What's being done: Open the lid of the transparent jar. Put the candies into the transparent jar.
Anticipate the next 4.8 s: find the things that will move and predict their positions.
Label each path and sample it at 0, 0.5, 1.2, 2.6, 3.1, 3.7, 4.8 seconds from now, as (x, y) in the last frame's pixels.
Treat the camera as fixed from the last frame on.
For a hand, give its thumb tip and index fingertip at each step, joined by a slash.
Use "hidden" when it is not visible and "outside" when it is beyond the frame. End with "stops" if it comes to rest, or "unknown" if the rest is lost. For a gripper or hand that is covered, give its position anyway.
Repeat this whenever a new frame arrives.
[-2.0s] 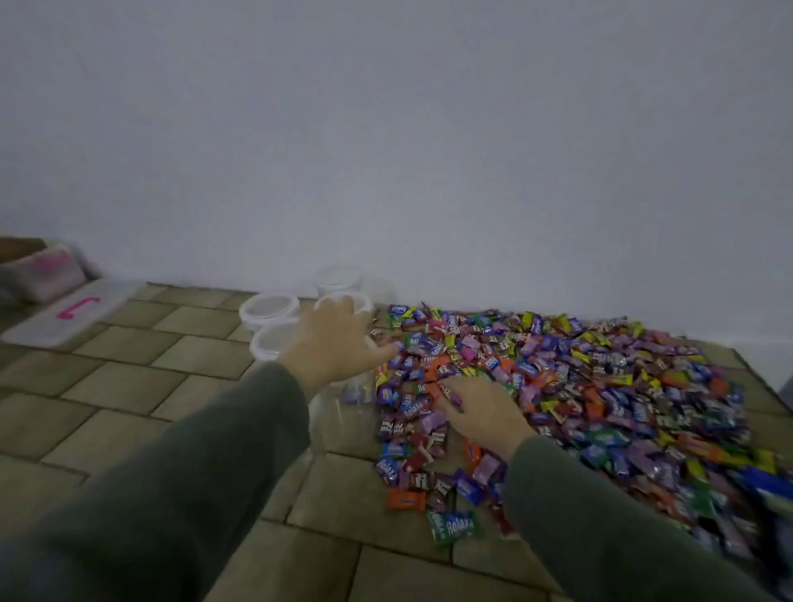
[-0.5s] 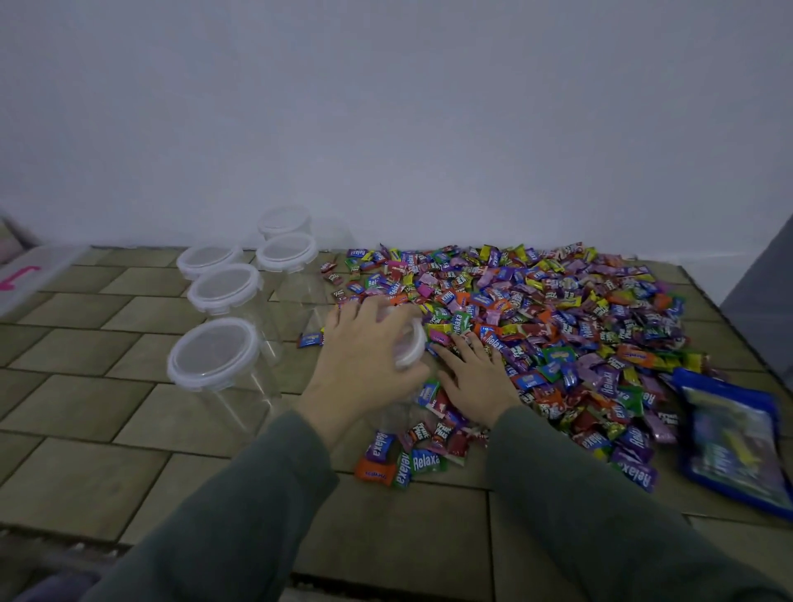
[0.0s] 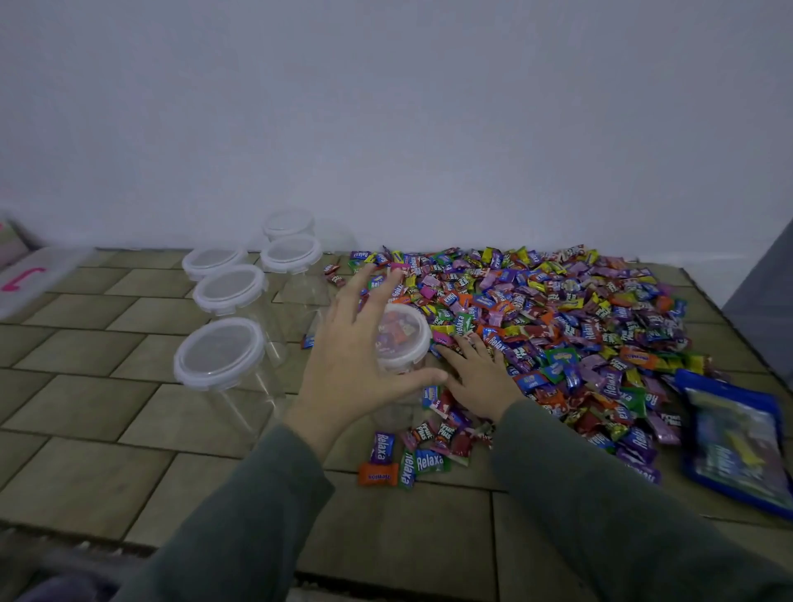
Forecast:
transparent plastic jar: (396, 382) (390, 382) (389, 380) (386, 371) (391, 368) (364, 382) (349, 392)
round clear lid with white rim: (398, 335) (387, 336) (384, 335) (383, 328) (409, 281) (461, 491) (487, 479)
left hand: (443, 373)/(398, 275) (425, 376)/(380, 326) (411, 385)/(384, 334) (420, 383)/(385, 340) (415, 390)/(382, 336) (396, 394)/(350, 331) (372, 406)/(308, 351)
right hand: (441, 367)/(439, 343) (407, 306)/(413, 342) (367, 293)/(389, 315) (388, 362)/(370, 318) (438, 272)/(426, 256) (456, 448)/(463, 463) (451, 421)/(453, 417)

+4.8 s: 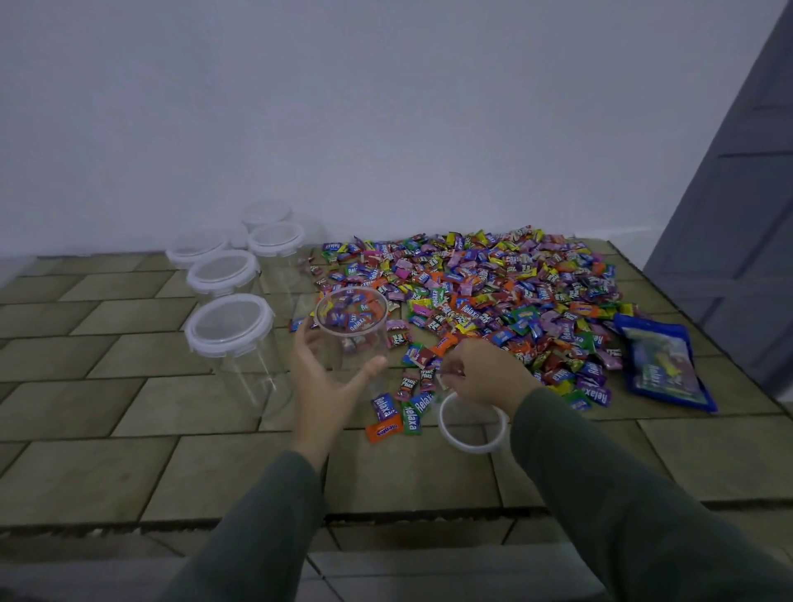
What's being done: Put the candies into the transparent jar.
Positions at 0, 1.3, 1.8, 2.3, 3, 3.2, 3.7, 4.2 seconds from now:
transparent plastic jar: (357, 348) (361, 323) stops
handful of wrapped candies: hidden hidden hidden hidden (414, 314) (416, 300) (385, 239) (330, 268)
handful of wrapped candies: hidden hidden hidden hidden (457, 304) (463, 286) (456, 230) (375, 247)
left hand: (381, 354)/(312, 319) (441, 339)/(401, 317) (441, 347)/(414, 321) (441, 348)/(423, 350) (429, 316)/(416, 315) (434, 294)/(421, 295) (395, 225)/(379, 224) (328, 255)/(326, 249)
right hand: (443, 373)/(442, 371) (442, 361)/(426, 319) (452, 357)/(438, 319) (445, 340)/(440, 326) (452, 288)/(447, 290) (466, 264)/(454, 271) (476, 196)/(442, 202) (402, 211)/(367, 214)

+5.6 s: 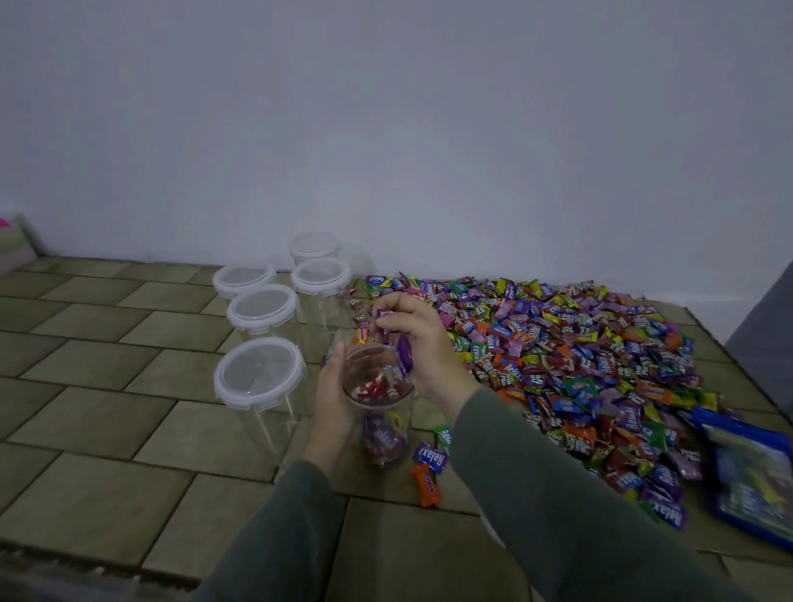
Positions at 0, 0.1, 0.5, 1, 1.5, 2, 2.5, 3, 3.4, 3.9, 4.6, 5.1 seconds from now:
handful of wrapped candies: (394, 348) (386, 353) (379, 433) (379, 433) (379, 433) (379, 433) (379, 433) (379, 433) (379, 433) (379, 433) (379, 433) hidden
handful of wrapped candies: hidden hidden hidden hidden hidden hidden hidden (429, 379) (454, 334) (402, 279) (350, 315) (367, 346)
handful of wrapped candies: hidden hidden hidden hidden hidden hidden hidden (474, 373) (511, 330) (471, 285) (435, 298) (454, 303)
left hand: (342, 342)/(381, 350) (346, 341)/(383, 350) (354, 348)/(361, 326) (480, 364)/(479, 342) (424, 373)/(402, 357) (469, 440)/(443, 403) (445, 386)/(426, 369) (445, 398)/(443, 386) (466, 333)/(460, 331) (414, 268)/(417, 259) (353, 301)/(358, 297) (385, 330)/(399, 325)
right hand: (377, 323)/(373, 319) (371, 323)/(368, 328) (429, 330)/(419, 336) (437, 423)/(443, 368) (443, 403)/(438, 364) (442, 397)/(435, 367) (456, 388)/(454, 367) (476, 363)/(477, 363) (517, 310)/(505, 319) (491, 263)/(476, 274) (452, 283)/(437, 288) (475, 285)/(458, 288)

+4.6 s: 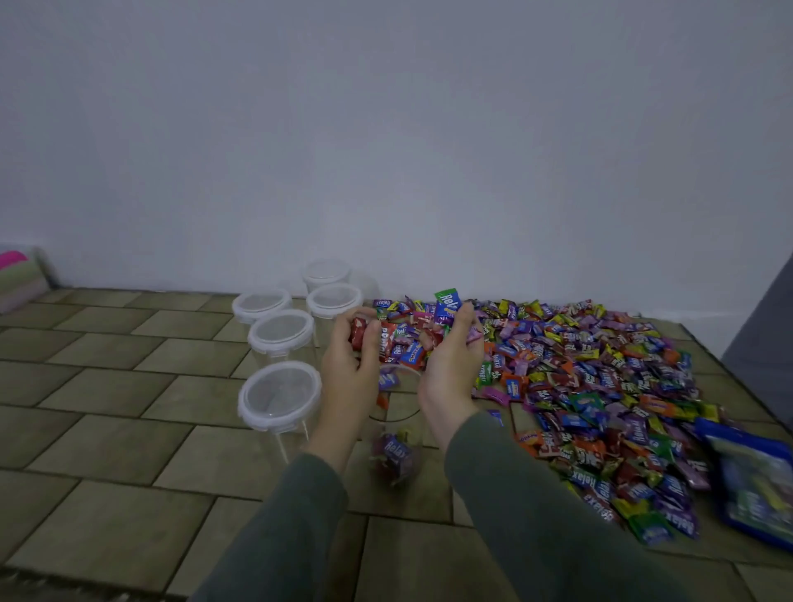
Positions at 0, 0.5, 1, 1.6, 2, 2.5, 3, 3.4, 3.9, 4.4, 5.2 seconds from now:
transparent plastic jar: (393, 428) (393, 428) (404, 423) (407, 420) (406, 420) (402, 423) (385, 416) stops
handful of wrapped candies: (368, 336) (384, 366) (409, 447) (409, 447) hidden hidden hidden hidden hidden hidden hidden
handful of wrapped candies: (446, 319) (463, 323) (455, 319) (409, 333) (418, 356) (389, 440) stops
left hand: (373, 323)/(377, 319) (404, 349)/(417, 344) (357, 356)/(387, 344) (366, 356)/(409, 369) (368, 354)/(407, 364) (374, 361)/(401, 369) (433, 311)/(439, 301) (452, 346)/(425, 340) (403, 356)/(366, 351) (401, 353)/(373, 352) (411, 335)/(378, 333)
right hand: (463, 305)/(449, 309) (485, 306)/(468, 309) (472, 300)/(457, 306) (411, 313)/(406, 315) (402, 353)/(396, 352) (423, 348)/(409, 344) (450, 346)/(443, 344) (449, 321)/(441, 321) (379, 325)/(370, 319) (363, 323)/(353, 317) (377, 323)/(369, 307)

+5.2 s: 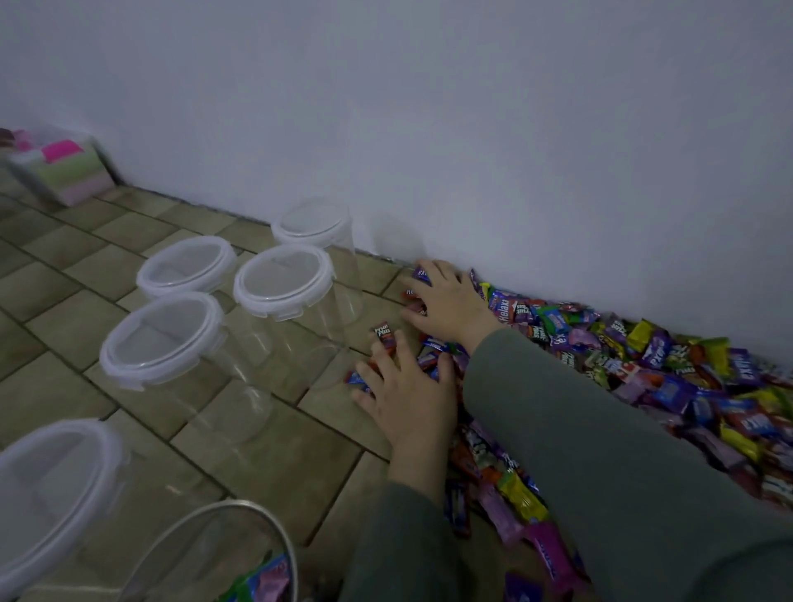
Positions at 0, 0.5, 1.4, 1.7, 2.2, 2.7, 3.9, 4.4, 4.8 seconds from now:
transparent plastic jar: (221, 561) (221, 561) (221, 561) (221, 561) (221, 561) (221, 561) (221, 561) outside outside
handful of wrapped candies: (403, 354) (421, 347) (500, 373) (536, 414) (229, 582) (25, 575) outside outside hidden
handful of wrapped candies: (421, 295) (439, 313) (555, 333) (652, 385) (589, 503) (378, 469) (410, 474) (349, 461) (307, 571)
left hand: (440, 351)/(394, 330) (439, 351)/(423, 345) (507, 371)/(500, 363) (554, 383)/(550, 366) (378, 448)/(390, 434) (184, 458)/(178, 458) (116, 503)/(213, 492) (246, 446)/(339, 497) (247, 442)/(341, 474)
right hand: (404, 309)/(403, 278) (424, 309)/(435, 303) (546, 322)/(555, 366) (651, 358)/(666, 446) (660, 498)/(582, 548) (388, 501)/(298, 550) (414, 534)/(383, 491) (269, 439)/(272, 510) (216, 495)/(242, 523)

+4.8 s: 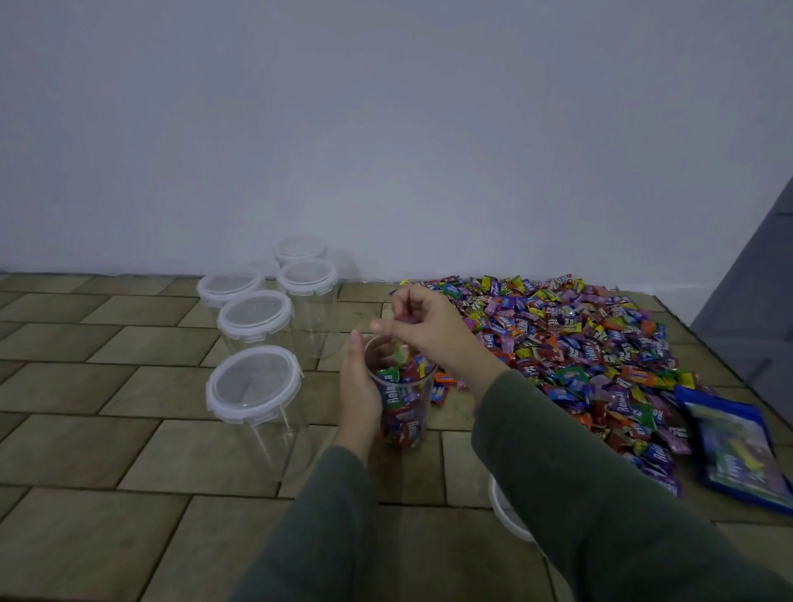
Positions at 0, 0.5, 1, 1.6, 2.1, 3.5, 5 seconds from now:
transparent plastic jar: (400, 392) (397, 375) stops
handful of wrapped candies: hidden hidden hidden hidden hidden (557, 278) (527, 250)
left hand: (356, 326)/(396, 339) (365, 326)/(381, 322) (540, 283)/(540, 286) (616, 318)/(594, 303) (615, 293)/(605, 279) (560, 276)/(559, 273) (537, 236)/(536, 249)
right hand: (372, 326)/(395, 318) (415, 306)/(416, 320) (523, 306)/(523, 315) (637, 307)/(641, 310) (619, 296)/(642, 296) (569, 284)/(574, 292) (588, 253)/(580, 247)

